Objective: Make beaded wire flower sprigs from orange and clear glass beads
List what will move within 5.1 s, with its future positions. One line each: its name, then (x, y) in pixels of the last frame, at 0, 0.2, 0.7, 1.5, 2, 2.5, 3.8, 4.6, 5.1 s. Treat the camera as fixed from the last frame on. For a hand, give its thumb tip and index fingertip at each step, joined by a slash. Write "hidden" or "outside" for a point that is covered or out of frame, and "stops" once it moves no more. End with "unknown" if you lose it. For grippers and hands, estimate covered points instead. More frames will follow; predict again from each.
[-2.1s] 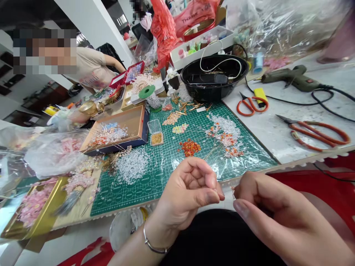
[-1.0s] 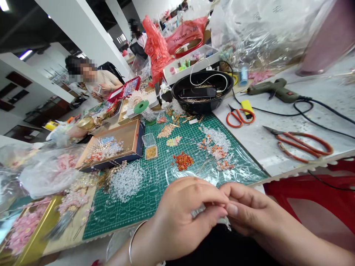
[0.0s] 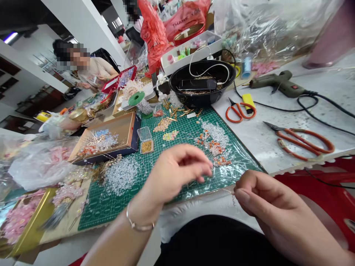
beaded wire sprig: (234, 195) (214, 205) (198, 220) (201, 210) (202, 213) (202, 217) (198, 214) (194, 228) (188, 244)
orange glass bead: hidden hidden hidden hidden hidden hidden (184, 200) (186, 224) hidden
left hand: (211, 160)/(207, 160) (206, 202)/(199, 196) (193, 223)/(186, 211) (163, 160)/(168, 160) (162, 163)/(165, 164) (148, 153)/(154, 150) (180, 197)/(178, 196) (191, 232)/(183, 219) (182, 245)/(190, 249)
right hand: (231, 187)/(245, 207) (211, 200)/(234, 222) (197, 215)/(217, 241) (201, 208)/(209, 224) (195, 207)/(214, 226) (198, 215)/(218, 235) (192, 212)/(214, 235) (188, 230)/(211, 250) (186, 238)/(195, 250)

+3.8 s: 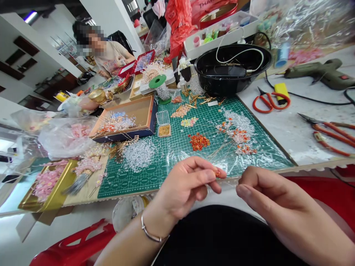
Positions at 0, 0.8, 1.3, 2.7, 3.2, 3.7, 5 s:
beaded wire sprig: (235, 186) (233, 197) (223, 212) (222, 213) (230, 215) (233, 198) (227, 213)
orange glass bead: (218, 173) (225, 192) hidden hidden hidden hidden hidden
left hand: (215, 170)/(210, 170) (233, 198)/(220, 188) (216, 213)/(230, 214) (163, 129)/(165, 132) (173, 131)/(174, 134) (225, 195)/(219, 197) (219, 206)/(224, 220)
right hand: (232, 182)/(250, 208) (232, 195)/(248, 219) (221, 206)/(226, 219) (222, 205)/(239, 224) (229, 205)/(248, 225) (233, 203)/(255, 231) (231, 212)/(237, 229)

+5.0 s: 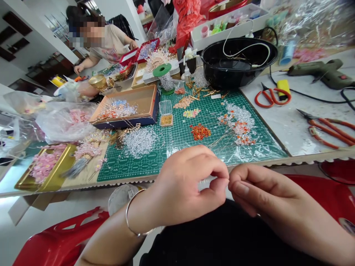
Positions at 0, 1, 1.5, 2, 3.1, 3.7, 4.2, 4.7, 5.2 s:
left hand: (222, 177)/(226, 188) (239, 188)/(240, 183) (233, 187)/(234, 181) (229, 186)/(232, 180) (226, 193)/(234, 177) (230, 199)/(230, 173) (230, 191)/(229, 172) (230, 190)/(223, 172) (229, 188)/(222, 170)

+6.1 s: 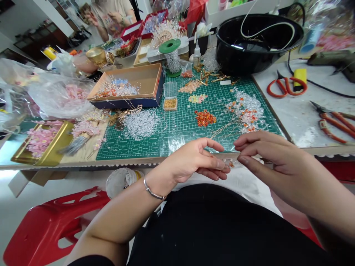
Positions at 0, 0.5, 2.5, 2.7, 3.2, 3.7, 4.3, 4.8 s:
beaded wire sprig: (231, 163) (228, 162) (233, 152) (223, 137) (222, 138) (229, 157) (242, 159) (275, 196)
left hand: (231, 166)/(224, 151) (231, 165)/(221, 149) (241, 153)/(222, 140) (225, 138)/(213, 130) (222, 138)/(205, 129) (230, 157)/(225, 139) (223, 165)/(225, 172) (225, 169)/(221, 171)

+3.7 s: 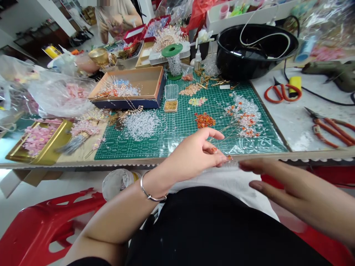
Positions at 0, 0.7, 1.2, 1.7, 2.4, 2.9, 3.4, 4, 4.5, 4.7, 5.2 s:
beaded wire sprig: (228, 158) (240, 161) (271, 197) (289, 182) (293, 161) (296, 146) (287, 154) (275, 151) (285, 154) (280, 148) (300, 153)
clear glass bead: hidden hidden hidden hidden hidden (281, 115) (275, 124) (280, 132) hidden hidden hidden
left hand: (229, 159)/(224, 141) (222, 166)/(223, 173) (223, 169)/(220, 172) (257, 152)/(250, 158) (240, 92)/(236, 94) (284, 113)/(269, 121) (279, 123)/(266, 131) (284, 130)/(274, 133) (244, 79)/(243, 84) (240, 88)/(237, 89) (281, 78)/(271, 83)
right hand: (247, 183)/(236, 169) (248, 167)/(244, 157) (254, 186)/(254, 196) (257, 154)/(254, 167) (263, 160)/(269, 170) (302, 132)/(298, 153) (292, 136)/(289, 160) (289, 133)/(276, 152) (281, 147)/(278, 154) (278, 144)/(283, 159) (302, 131)/(291, 155)

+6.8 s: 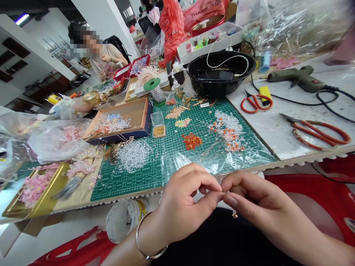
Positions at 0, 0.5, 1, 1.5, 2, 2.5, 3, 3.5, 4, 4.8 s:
beaded wire sprig: (234, 212) (224, 198) (232, 197) (222, 191) (222, 205) (216, 203) (223, 216) (220, 208) (226, 210) (220, 208)
orange glass bead: hidden hidden hidden (202, 176) (207, 192) (213, 200) hidden hidden hidden hidden
left hand: (224, 197)/(223, 197) (185, 147)/(186, 151) (179, 143)/(182, 145) (206, 181)/(201, 175) (209, 196)/(210, 192) (212, 203)/(219, 196) (197, 201)/(215, 191) (158, 130)/(159, 133) (161, 130)/(160, 131) (208, 197)/(203, 197)
right hand: (220, 192)/(218, 199) (219, 181)/(221, 195) (219, 178)/(225, 191) (223, 191)/(229, 208) (226, 203)/(235, 225) (216, 202)/(225, 220) (205, 191)/(207, 201) (208, 189)/(218, 204) (212, 195)/(222, 208) (219, 202)/(238, 227)

